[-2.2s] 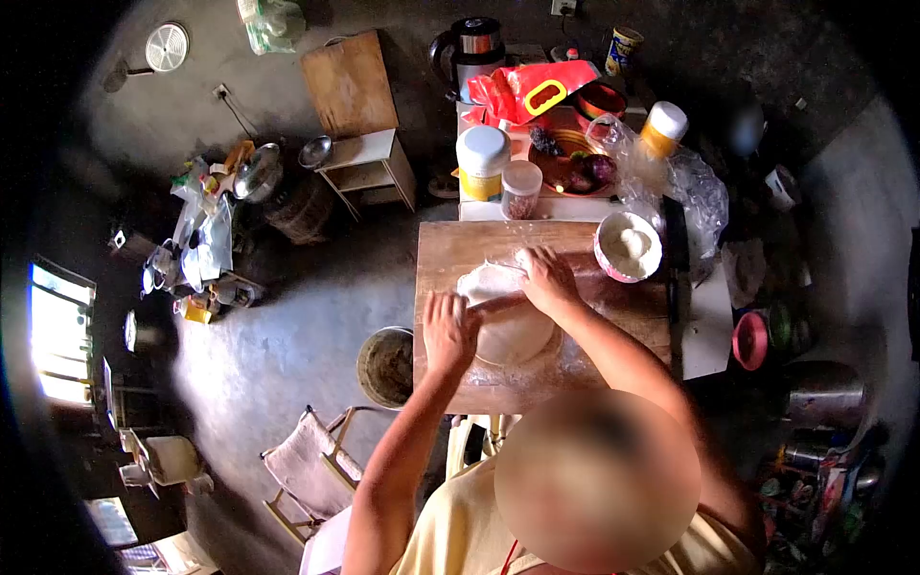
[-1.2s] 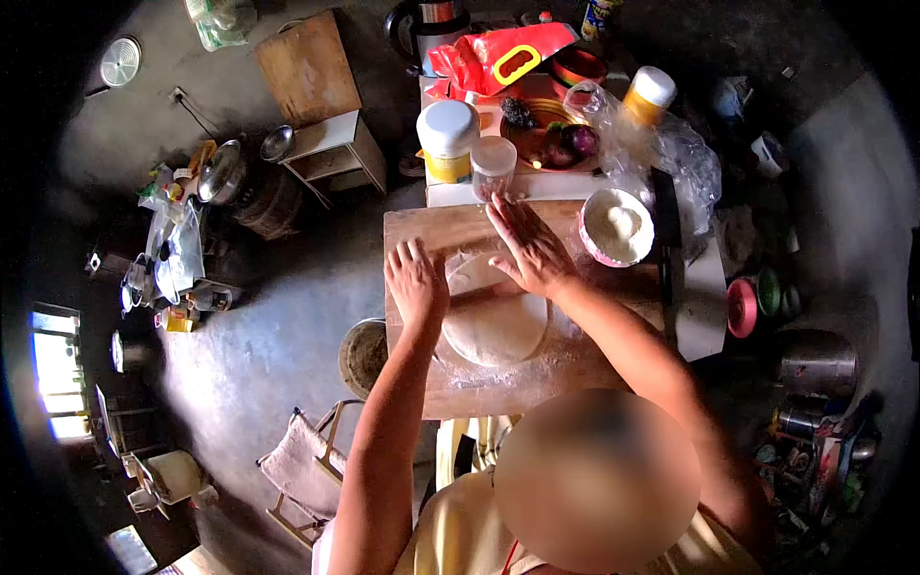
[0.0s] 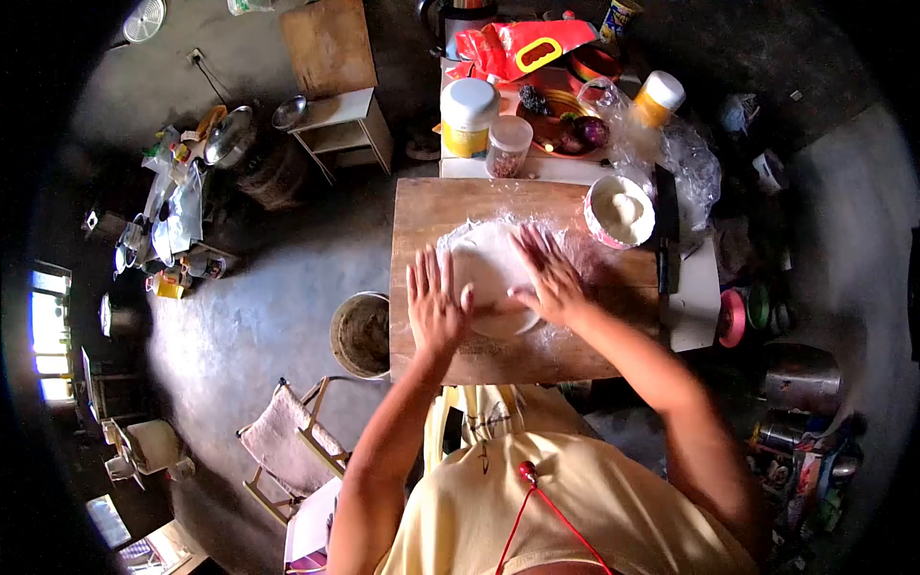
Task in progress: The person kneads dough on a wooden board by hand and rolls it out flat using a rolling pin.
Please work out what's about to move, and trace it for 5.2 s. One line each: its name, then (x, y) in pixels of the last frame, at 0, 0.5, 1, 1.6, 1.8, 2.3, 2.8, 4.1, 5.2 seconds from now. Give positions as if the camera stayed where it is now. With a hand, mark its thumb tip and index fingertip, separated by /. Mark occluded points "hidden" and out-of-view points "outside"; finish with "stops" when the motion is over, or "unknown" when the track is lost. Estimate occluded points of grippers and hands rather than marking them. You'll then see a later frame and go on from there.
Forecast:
wooden rolling pin: (496, 308) (495, 325) (493, 296) (501, 277) (500, 279) (509, 318) (496, 280) (502, 314) (488, 273)
round sheet of white dough: (493, 283) (497, 272) (496, 276) (499, 256) (496, 256) (502, 279) (486, 266) (495, 273) (488, 270)
left hand: (471, 284)/(448, 249) (462, 316)/(446, 280) (491, 328)/(497, 328) (497, 262)/(503, 264) (496, 294)/(487, 279) (499, 336)/(500, 311) (492, 286)/(482, 247) (497, 319)/(493, 277) (473, 235)/(449, 206)
right hand: (507, 295)/(513, 235) (530, 329)/(525, 309) (534, 300)/(524, 285) (526, 294)/(516, 266) (509, 292)/(499, 263) (526, 333)/(510, 305) (488, 284)/(490, 252) (503, 320)/(508, 281) (484, 241)/(493, 191)

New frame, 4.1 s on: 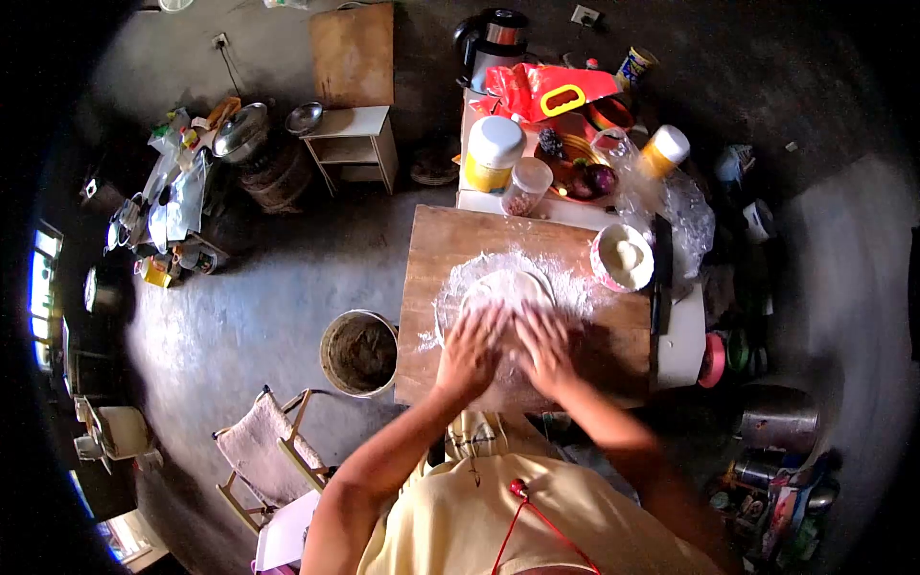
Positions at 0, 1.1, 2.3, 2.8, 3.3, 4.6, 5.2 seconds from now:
wooden rolling pin: (509, 345) (498, 306) (478, 278) (519, 363) (498, 301) (503, 339) (502, 346)
round sheet of white dough: (506, 306) (499, 303) (481, 265) (502, 306) (499, 308) (506, 310) (510, 314)
left hand: (505, 349)/(505, 310) (487, 268)/(467, 237) (455, 300)/(448, 265) (483, 385)/(492, 360) (468, 341)/(473, 346) (500, 347)/(500, 320) (503, 361)/(513, 322)
right hand: (509, 351)/(516, 314) (499, 275)/(513, 229) (507, 269)/(511, 237) (574, 356)/(566, 337) (527, 335)/(539, 314) (522, 357)/(515, 340) (507, 359)/(523, 326)

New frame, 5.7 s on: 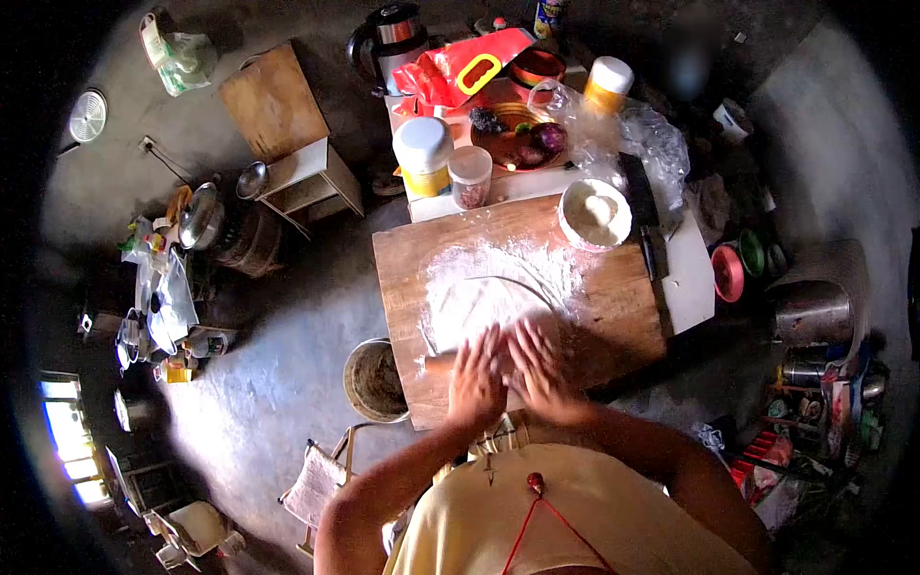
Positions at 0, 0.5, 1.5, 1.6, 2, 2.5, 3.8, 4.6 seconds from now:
wooden rolling pin: (499, 358) (495, 324) (507, 295) (506, 296) (493, 301) (493, 301) (504, 365) (505, 352)
round sheet of white dough: (492, 316) (489, 304) (506, 292) (506, 293) (492, 298) (492, 298) (500, 356) (486, 316)
left hand: (503, 372)/(504, 333) (488, 345)/(490, 309) (477, 295)/(473, 270) (477, 295)/(472, 269) (386, 321)/(379, 295) (326, 358)/(321, 336) (490, 379)/(473, 344) (462, 386)/(451, 360)
right hand: (503, 380)/(511, 335) (502, 356)/(502, 311) (520, 338)/(526, 335) (516, 344)/(520, 340) (517, 339)/(517, 338) (414, 392)/(396, 384) (509, 372)/(515, 322) (544, 340)/(542, 310)

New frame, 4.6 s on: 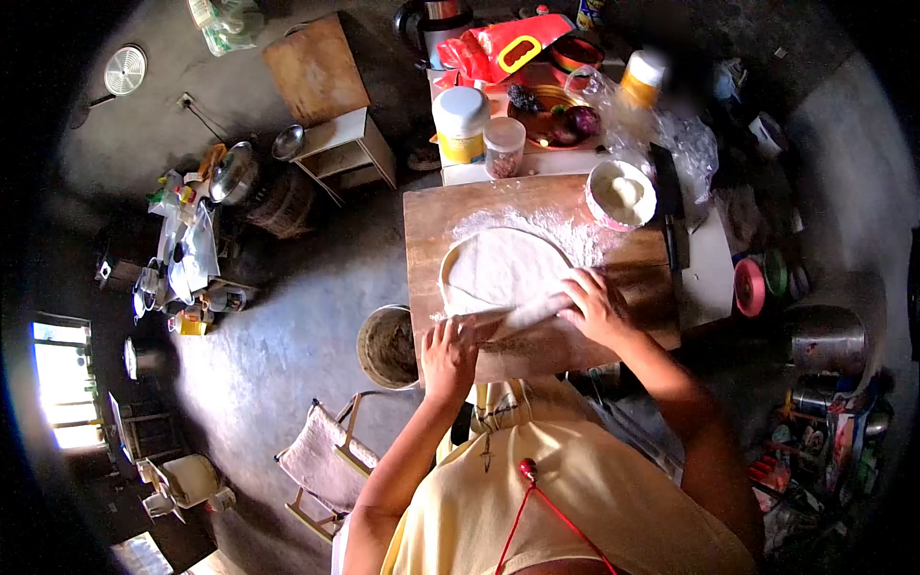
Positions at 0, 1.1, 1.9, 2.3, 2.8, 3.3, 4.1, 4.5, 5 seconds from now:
wooden rolling pin: (520, 318) (508, 298) (493, 316) (486, 314) (485, 311) (501, 290) (513, 268) (510, 314) (503, 291)
round sheet of white dough: (506, 280) (513, 285) (514, 284) (506, 280) (506, 279) (514, 267) (515, 262) (512, 308) (503, 287)
left hand: (474, 347)/(466, 320) (495, 322)/(500, 338) (492, 338)/(503, 304) (492, 328)/(506, 291) (487, 321)/(503, 287) (496, 293)/(511, 255) (503, 264)/(505, 223) (485, 334)/(478, 305) (490, 268)/(465, 236)
right hand: (560, 312)/(561, 281) (555, 339)/(557, 318) (490, 348)/(509, 313) (476, 331)/(507, 289) (476, 321)/(503, 284) (496, 298)/(521, 262) (522, 254)/(550, 215) (544, 327)/(543, 300) (515, 265)/(532, 218)

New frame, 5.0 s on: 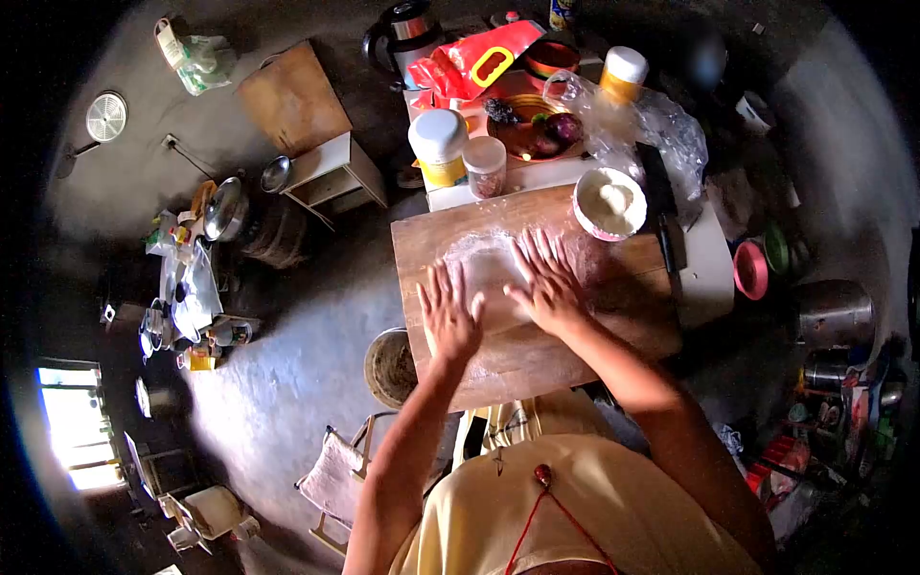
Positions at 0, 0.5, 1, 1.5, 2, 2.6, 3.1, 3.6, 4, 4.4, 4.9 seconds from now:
wooden rolling pin: (497, 315) (476, 289) (517, 322) (521, 335) (497, 324) (498, 316) (480, 350) (488, 324) (483, 345) (476, 367) (477, 370)
round sheet of white dough: (497, 310) (476, 286) (496, 295) (501, 308) (501, 308) (503, 287) (502, 298) (501, 294) (496, 302) stops
left hand: (483, 293)/(454, 263) (448, 286)/(427, 265) (477, 369)/(464, 338) (455, 365)/(431, 354) (479, 357)/(486, 365) (501, 330)/(494, 304) (484, 357)/(484, 335) (485, 300)/(495, 262) (482, 328)/(487, 291) (472, 373)/(480, 336) (472, 374)/(483, 335)
right hand: (507, 288)/(520, 239) (479, 245)/(477, 212) (563, 304)/(561, 273) (582, 338)/(583, 315) (552, 350)/(554, 330) (502, 344)/(506, 311) (507, 362)/(499, 343) (496, 309)/(498, 274) (488, 341)/(490, 312) (482, 371)/(488, 341) (472, 377)/(492, 344)

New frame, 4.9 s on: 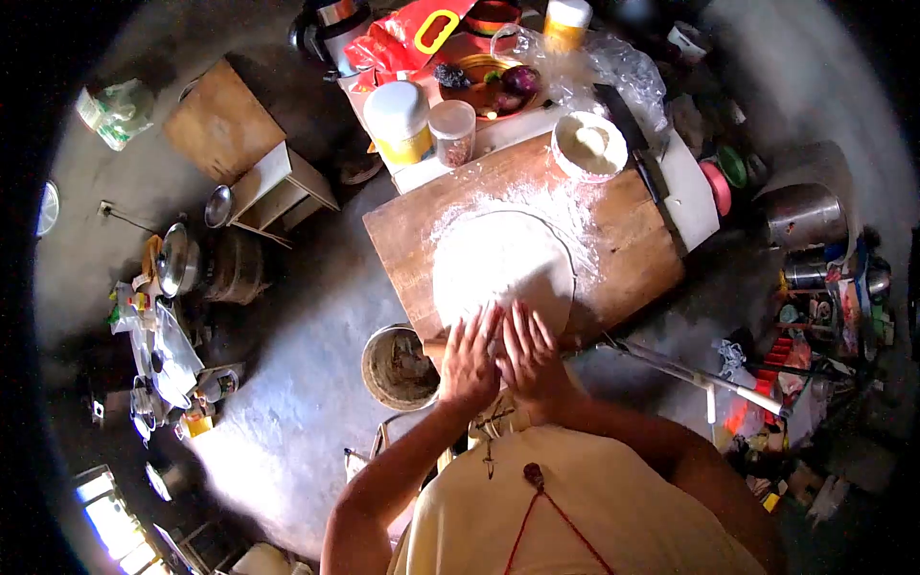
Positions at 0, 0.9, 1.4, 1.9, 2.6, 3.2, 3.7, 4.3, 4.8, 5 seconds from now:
wooden rolling pin: (500, 346) (500, 298) (496, 253) (495, 267) (487, 269) (457, 242) (454, 233) (486, 260) (547, 323) (551, 332)
round sheet of white dough: (503, 276) (501, 255) (494, 242) (493, 263) (485, 266) (455, 239) (451, 231) (469, 239) (496, 271) (498, 272)
left hand: (496, 351)/(498, 308) (496, 297)/(478, 251) (477, 273)/(468, 245) (470, 246)/(436, 221) (445, 258)/(415, 233) (432, 285)/(400, 262) (421, 268)/(377, 256) (456, 299)/(437, 287) (501, 375)/(492, 354) (506, 373)/(501, 356)
right hand: (496, 355)/(508, 314) (513, 308)/(522, 252) (537, 259)/(523, 226) (496, 233)/(498, 181) (494, 225)/(489, 174) (492, 209)/(483, 175) (481, 203)/(473, 166) (518, 226)/(511, 206) (593, 296)/(582, 271) (601, 307)/(592, 287)

